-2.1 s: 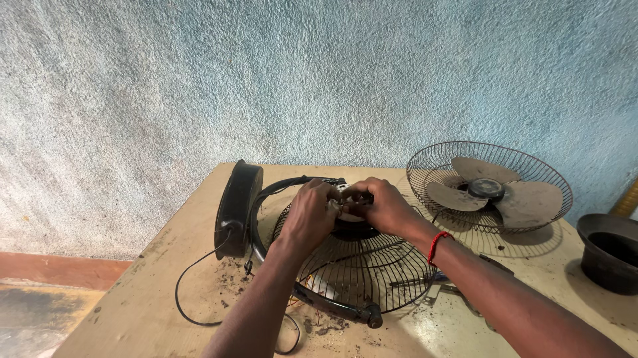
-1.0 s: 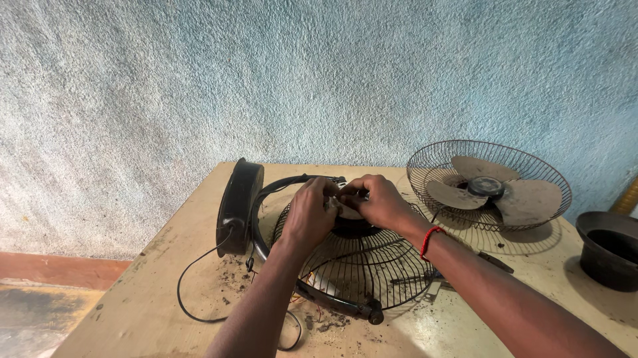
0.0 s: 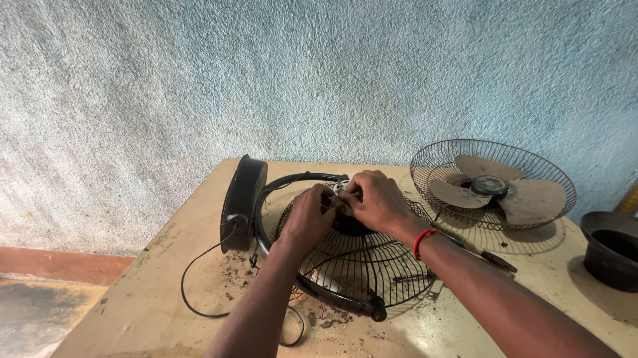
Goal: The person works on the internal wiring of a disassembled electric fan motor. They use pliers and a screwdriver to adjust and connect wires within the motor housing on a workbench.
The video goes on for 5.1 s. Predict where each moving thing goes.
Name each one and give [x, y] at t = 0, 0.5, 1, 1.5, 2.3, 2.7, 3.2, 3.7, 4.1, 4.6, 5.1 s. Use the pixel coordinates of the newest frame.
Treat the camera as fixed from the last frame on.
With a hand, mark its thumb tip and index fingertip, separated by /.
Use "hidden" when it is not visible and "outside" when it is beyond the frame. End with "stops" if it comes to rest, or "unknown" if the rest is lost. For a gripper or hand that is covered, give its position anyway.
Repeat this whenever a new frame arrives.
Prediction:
white round fan motor housing: [344, 197] [344, 196] [343, 196] [343, 194] [343, 195] [342, 193] [353, 198] stops
left hand: [334, 209]/[329, 195] [332, 210]/[328, 196] [331, 209]/[330, 195] [332, 208]/[331, 197] [332, 207]/[327, 198] [333, 204]/[328, 196] [337, 210]/[330, 189] [335, 202]/[341, 182] [341, 207]/[340, 186] [339, 209]/[329, 187] [340, 209]/[329, 189]
right hand: [347, 203]/[351, 201] [344, 200]/[349, 196] [340, 200]/[351, 196] [339, 196]/[353, 192] [342, 198]/[349, 195] [339, 196]/[349, 196] [356, 178]/[366, 193] [376, 195]/[376, 192] [377, 195]/[378, 195] [373, 197]/[376, 194] [373, 196]/[383, 199]

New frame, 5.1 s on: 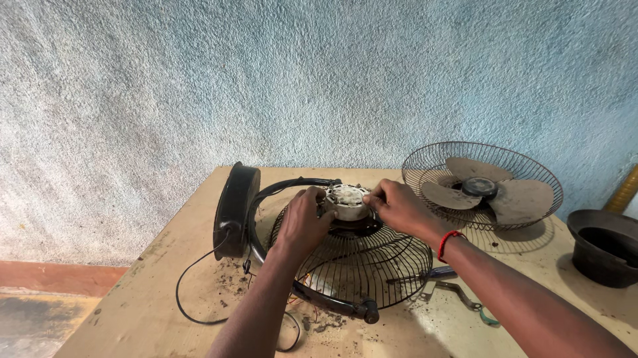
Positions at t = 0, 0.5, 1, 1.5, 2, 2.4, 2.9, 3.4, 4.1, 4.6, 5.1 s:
left hand: [331, 214]/[320, 194] [332, 213]/[323, 190] [333, 209]/[323, 187] [332, 190]/[323, 181] [346, 182]/[348, 179] [351, 182]/[355, 183] [341, 183]/[353, 186] [336, 188]/[354, 185] [324, 184]/[322, 179] stops
right hand: [364, 200]/[373, 202] [362, 186]/[367, 190] [357, 185]/[358, 184] [360, 184]/[356, 186] [364, 188]/[357, 186] [366, 188]/[361, 186] [366, 190]/[358, 186] [367, 189]/[363, 186] [358, 185]/[355, 185] [356, 184]/[356, 185] [356, 179]/[358, 186]

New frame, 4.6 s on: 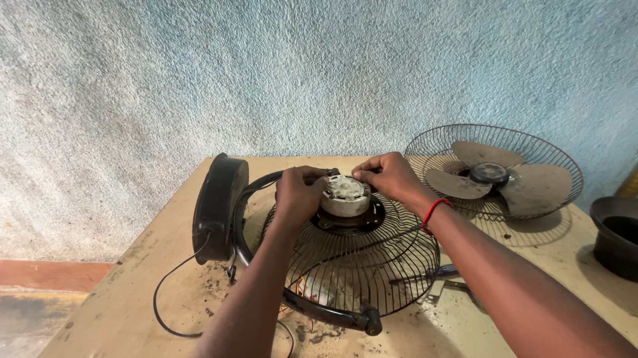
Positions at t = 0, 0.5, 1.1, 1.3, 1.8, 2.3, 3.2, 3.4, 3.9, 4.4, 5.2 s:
right hand: [356, 175]/[356, 175] [356, 170]/[359, 177] [357, 175]/[356, 173] [356, 174]/[359, 174] [358, 175]/[365, 182] [355, 170]/[365, 180] [357, 175]/[374, 187] [356, 175]/[372, 181] [357, 177]/[355, 173] [368, 176]/[363, 182] [362, 171]/[366, 181]

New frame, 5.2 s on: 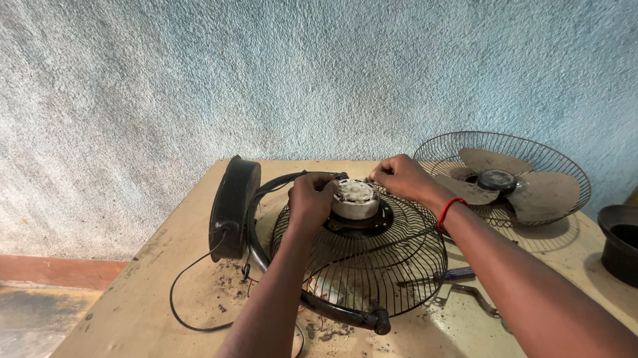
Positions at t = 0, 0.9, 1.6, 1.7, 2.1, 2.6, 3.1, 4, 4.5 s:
right hand: [371, 175]/[375, 184] [365, 176]/[369, 178] [367, 178]/[367, 177] [368, 180]/[368, 181] [367, 179]/[377, 191] [364, 177]/[379, 181] [338, 174]/[341, 173] stops

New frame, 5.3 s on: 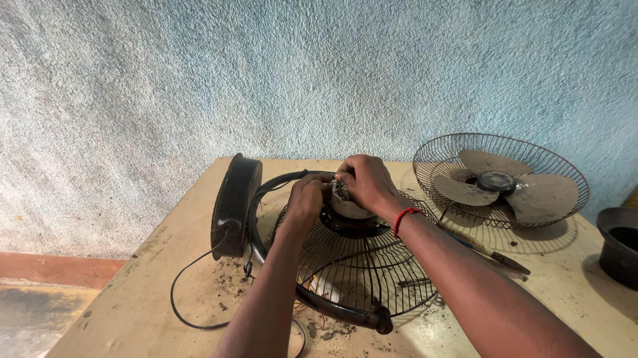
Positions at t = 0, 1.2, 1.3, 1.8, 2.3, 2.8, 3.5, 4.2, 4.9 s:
left hand: [318, 184]/[332, 180] [325, 167]/[332, 176] [322, 167]/[338, 178] [322, 169]/[334, 179] [325, 192]/[329, 183] [326, 195]/[329, 184] [314, 176]/[333, 181] [315, 172]/[333, 177] [332, 179]/[331, 179]
right hand: [337, 176]/[342, 177] [339, 175]/[343, 178] [338, 176]/[343, 177] [338, 176]/[342, 176] [343, 173]/[343, 176] [340, 181]/[340, 181] [338, 178]/[341, 180] [338, 181]/[342, 181] [358, 158]/[358, 166]

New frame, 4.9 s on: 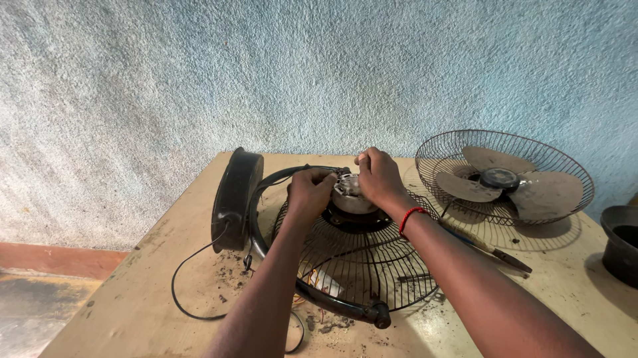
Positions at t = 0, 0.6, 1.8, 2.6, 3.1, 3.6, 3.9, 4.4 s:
right hand: [360, 154]/[361, 162] [379, 169]/[373, 181] [377, 169]/[372, 180] [373, 173]/[371, 174] [379, 176]/[371, 176] [369, 176]/[372, 176] [372, 169]/[374, 176] [371, 175]/[370, 174]

